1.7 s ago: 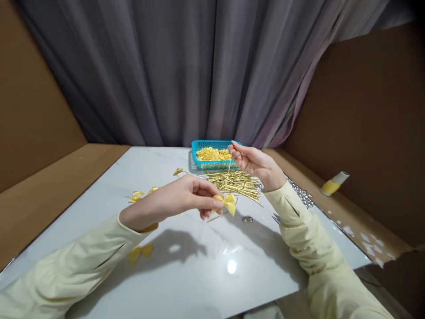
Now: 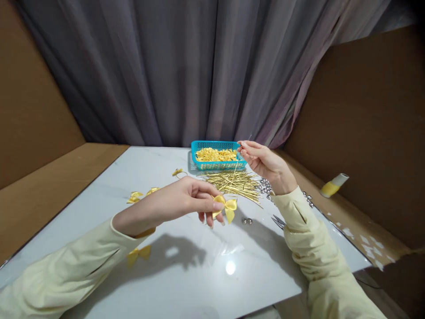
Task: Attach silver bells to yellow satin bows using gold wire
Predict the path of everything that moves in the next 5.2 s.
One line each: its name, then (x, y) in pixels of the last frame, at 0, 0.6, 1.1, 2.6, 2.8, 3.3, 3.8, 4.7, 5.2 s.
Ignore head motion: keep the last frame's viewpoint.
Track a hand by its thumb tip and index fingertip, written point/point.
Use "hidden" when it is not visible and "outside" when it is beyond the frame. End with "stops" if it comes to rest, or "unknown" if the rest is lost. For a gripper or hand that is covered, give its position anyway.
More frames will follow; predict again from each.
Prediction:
yellow satin bow: (226, 206) (224, 211) (223, 212) (221, 182) (221, 183) (225, 199) (227, 216) (224, 208) (224, 210)
needle with gold thread: (238, 153) (264, 148) (282, 164) (256, 286) (246, 282) (247, 149) (233, 190) (233, 198) (234, 200)
left hand: (230, 209)/(226, 217) (225, 208)/(227, 223) (224, 210)/(227, 224) (222, 180)/(226, 190) (220, 182)/(226, 189) (228, 198)/(228, 211) (227, 217)/(230, 228) (226, 204)/(225, 217) (226, 205)/(225, 220)
right hand: (238, 146)/(242, 143) (266, 154)/(265, 149) (279, 165)/(280, 163) (248, 285)/(241, 296) (257, 279)/(250, 290) (255, 157)/(250, 152) (243, 186)/(235, 197) (246, 191)/(239, 205) (247, 192)/(244, 209)

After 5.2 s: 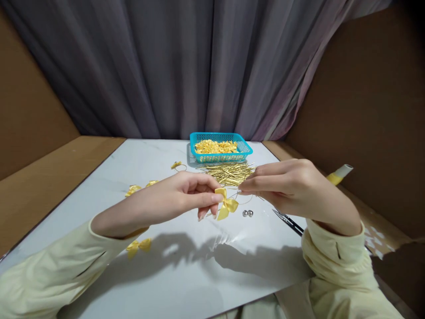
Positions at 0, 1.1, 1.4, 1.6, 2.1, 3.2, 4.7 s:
yellow satin bow: (225, 203) (290, 236) (305, 246) (303, 248) (303, 250) (297, 251) (275, 240)
needle with gold thread: (236, 192) (328, 175) (300, 214) (271, 218) (256, 216) (249, 221) (259, 197)
silver bell: (245, 213) (245, 213) (245, 213) (245, 213) (243, 212) (241, 223) (257, 198)
left hand: (227, 198)/(227, 213) (242, 214)/(241, 217) (259, 200)/(258, 193) (252, 210)/(252, 201) (251, 215)/(249, 213) (244, 224)/(247, 232) (257, 201)/(257, 209)
right hand: (250, 183)/(246, 201) (329, 176)/(331, 182) (296, 219)/(300, 221) (271, 216)/(276, 223) (258, 219)/(263, 225) (256, 225)/(255, 233) (260, 201)/(251, 192)

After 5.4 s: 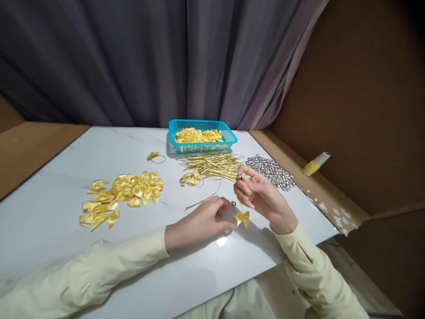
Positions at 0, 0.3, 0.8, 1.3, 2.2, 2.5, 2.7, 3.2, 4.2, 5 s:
yellow satin bow: (243, 218) (227, 207) (221, 188) (208, 174) (200, 175) (202, 175) (203, 173) (199, 164) (195, 175) (201, 173)
needle with gold thread: (239, 172) (242, 161) (279, 133) (286, 137) (272, 116) (261, 104) (258, 96) hidden hidden hidden
silver bell: (239, 176) (241, 165) (274, 141) (282, 141) (273, 125) (256, 118) (229, 147) (192, 186) (202, 183) (201, 184)
left hand: (240, 228)/(234, 214) (241, 214)/(238, 212) (226, 188)/(218, 212) (215, 168)/(207, 191) (202, 170)/(192, 187) (201, 169)/(193, 192) (199, 168)/(194, 191) (191, 160)/(194, 177) (197, 168)/(201, 185) (210, 172)/(211, 176)
right hand: (242, 178)/(240, 176) (245, 166)/(243, 162) (278, 144)/(279, 141) (288, 142)/(290, 143) (275, 116)/(276, 125) (258, 110)/(260, 122) (253, 98)/(253, 114) unknown

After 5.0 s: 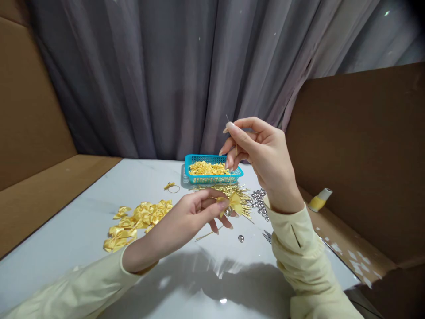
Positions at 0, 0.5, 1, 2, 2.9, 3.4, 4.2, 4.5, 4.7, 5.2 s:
yellow satin bow: (228, 203) (225, 210) (229, 209) (226, 209) (230, 216) (230, 218) (230, 225) (231, 228) (231, 229) (232, 232)
needle with gold thread: (228, 121) (234, 123) (236, 132) (246, 159) (249, 161) (256, 156) (242, 211) (240, 221) (241, 220) (245, 219)
silver bell: (228, 211) hidden hidden (220, 217) (228, 224) hidden hidden hidden hidden hidden
left hand: (235, 203)/(233, 205) (234, 215)/(229, 214) (237, 214)/(231, 210) (227, 208)/(229, 214) (237, 218)/(230, 217) (236, 225)/(228, 221) (235, 234)/(226, 228) (237, 237)/(228, 229) (237, 239)/(227, 232) (238, 241)/(228, 238)
right hand: (227, 125)/(231, 134) (233, 128)/(238, 137) (235, 136)/(242, 134) (249, 164)/(250, 163) (253, 164)/(255, 160) (257, 159)/(260, 158) (246, 210)/(249, 220) (246, 219)/(246, 231) (255, 209)/(244, 231) (259, 206)/(251, 223)

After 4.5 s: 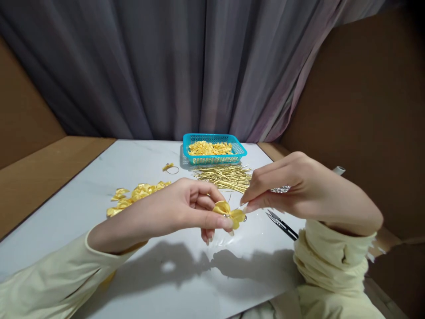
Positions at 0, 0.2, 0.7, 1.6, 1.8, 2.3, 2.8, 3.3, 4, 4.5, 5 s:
yellow satin bow: (230, 214) (229, 215) (231, 218) (233, 218) (234, 219) (236, 219) (234, 216) (236, 216) (236, 223) (234, 228) (237, 233)
needle with gold thread: (241, 206) (242, 205) (248, 203) (242, 209) (241, 210) (241, 211) (241, 209) (239, 207) (234, 204) (238, 216) (239, 220)
silver bell: hidden hidden hidden hidden hidden hidden (238, 238) (238, 238) (239, 241) (238, 248) (243, 256)
left hand: (237, 225)/(226, 215) (236, 227)/(225, 218) (238, 230)/(226, 226) (240, 230)/(228, 227) (240, 230)/(229, 228) (236, 231)/(231, 230) (237, 214)/(234, 229) (236, 212)/(229, 222) (235, 215)/(237, 225) (226, 223)/(228, 234) (228, 230)/(228, 240)
right hand: (249, 203)/(248, 218) (260, 191)/(246, 218) (266, 187)/(255, 208) (273, 196)/(257, 221) (272, 195)/(250, 217) (271, 199)/(259, 227) (273, 197)/(255, 225) (273, 195)/(262, 223) (262, 194)/(254, 218) (262, 194)/(252, 221) (257, 190)/(255, 225)

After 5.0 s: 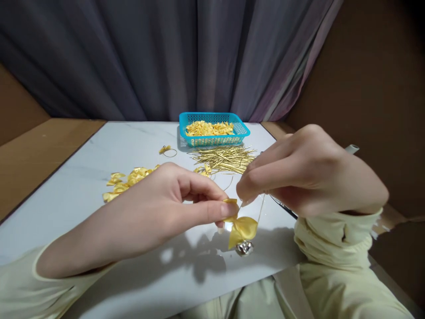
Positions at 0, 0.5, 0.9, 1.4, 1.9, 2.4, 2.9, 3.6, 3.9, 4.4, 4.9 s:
yellow satin bow: (237, 222) (234, 211) (227, 201) (224, 178) (227, 189) (230, 193) (222, 181) (204, 150) (202, 152) (213, 169) (217, 182)
needle with gold thread: (240, 206) (236, 197) (234, 187) (230, 158) (232, 171) (233, 174) (229, 158) (216, 154) (213, 140) (216, 125) (222, 147)
silver bell: (244, 247) (237, 234) (233, 217) (227, 197) (244, 205) (240, 209) (239, 199) (227, 204) (221, 207) (200, 195) (233, 229)
left hand: (226, 218)/(227, 230) (234, 198)/(229, 217) (228, 187)/(221, 209) (214, 168)/(216, 178) (221, 180)/(223, 187) (224, 182)/(227, 195) (217, 166)/(220, 178) (191, 160)/(203, 163) (190, 153)/(196, 155) (198, 160)/(203, 175) (202, 172)/(206, 188)
right hand: (262, 170)/(260, 212) (255, 170)/(244, 206) (240, 170)/(254, 184) (224, 156)/(247, 169) (252, 164)/(258, 188) (246, 166)/(261, 186) (215, 155)/(246, 173) (213, 172)/(215, 139) unknown

